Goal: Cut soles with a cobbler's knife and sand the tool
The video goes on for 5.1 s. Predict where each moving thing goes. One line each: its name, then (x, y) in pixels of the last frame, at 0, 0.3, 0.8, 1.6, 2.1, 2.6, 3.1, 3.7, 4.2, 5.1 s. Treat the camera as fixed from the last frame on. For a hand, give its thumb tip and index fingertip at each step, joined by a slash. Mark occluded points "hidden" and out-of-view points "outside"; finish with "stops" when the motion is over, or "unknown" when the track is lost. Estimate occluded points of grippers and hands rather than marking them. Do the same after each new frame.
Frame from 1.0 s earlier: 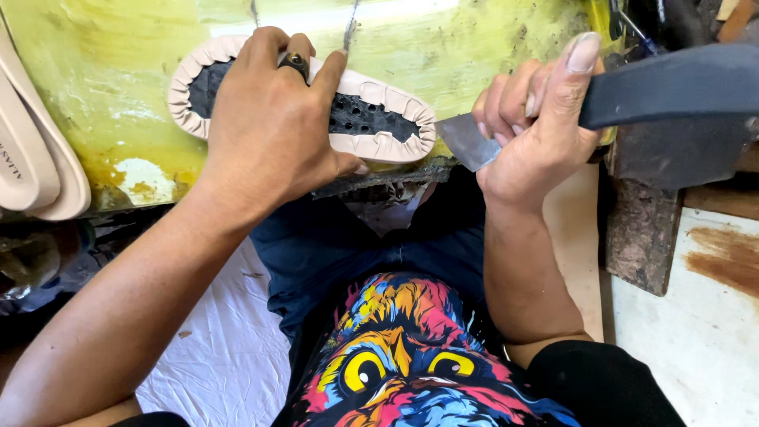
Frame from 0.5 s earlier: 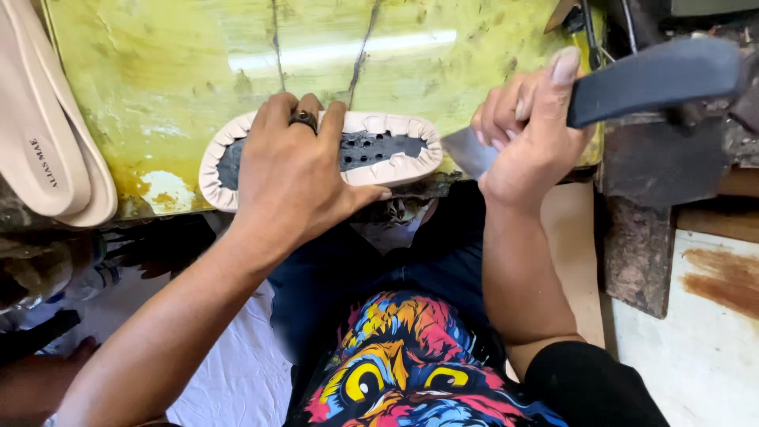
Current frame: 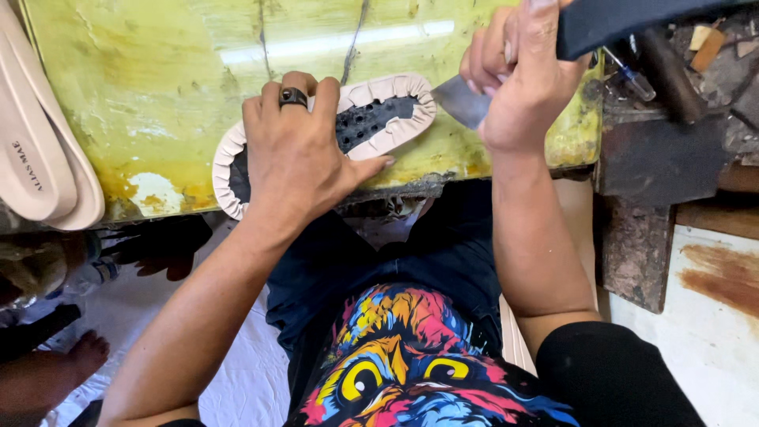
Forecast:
black sole with beige wrapped edge: (324, 142) (323, 141) (325, 150) (351, 198) (361, 205) (385, 197) (401, 196) (404, 145) (406, 144) (399, 143)
cobbler's knife with black handle: (562, 42) (567, 55) (570, 95) (559, 73) (560, 103) (552, 31) (547, 49) outside outside (497, 111)
left hand: (387, 160)/(325, 96) (387, 162)/(324, 99) (393, 165)/(326, 108) (364, 151)/(361, 107) (369, 156)/(364, 113) (378, 162)/(357, 118) (375, 171)/(354, 134) (366, 133)/(338, 99) (349, 43)/(344, 45) (348, 46)/(342, 62)
right hand: (537, 3)/(511, 63) (547, 17)/(515, 69) (572, 44)/(528, 99) (543, 31)/(511, 84) (562, 50)/(524, 110) outside/(498, 69) (531, 9)/(502, 68) outside/(470, 20) outside/(458, 15) (488, 63)/(466, 118)

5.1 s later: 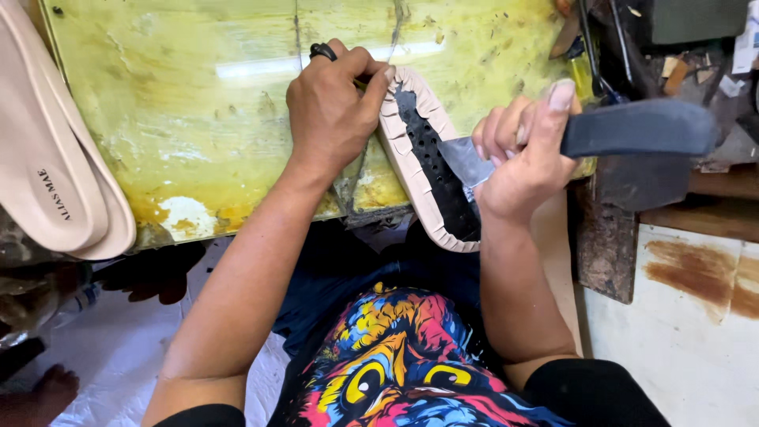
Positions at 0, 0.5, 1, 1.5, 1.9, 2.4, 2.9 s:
black sole with beige wrapped edge: (434, 160) (439, 166) (372, 93) (365, 95) (360, 91) (359, 90) (364, 99)
cobbler's knife with black handle: (562, 138) (745, 226) (714, 183) (515, 62) (481, 64) (511, 88) (537, 126)
left hand: (390, 71)/(379, 85) (430, 120)/(374, 62) (391, 67)/(348, 18) (290, 68)/(249, 50) (253, 118)/(226, 112) (240, 116)/(218, 119) (288, 47)/(268, 59)
right hand: (561, 98)/(525, 143) outside/(729, 211) outside/(695, 180) (518, 38)/(476, 79) (453, 54)/(447, 89) (490, 69)/(471, 111) (526, 92)/(497, 136)

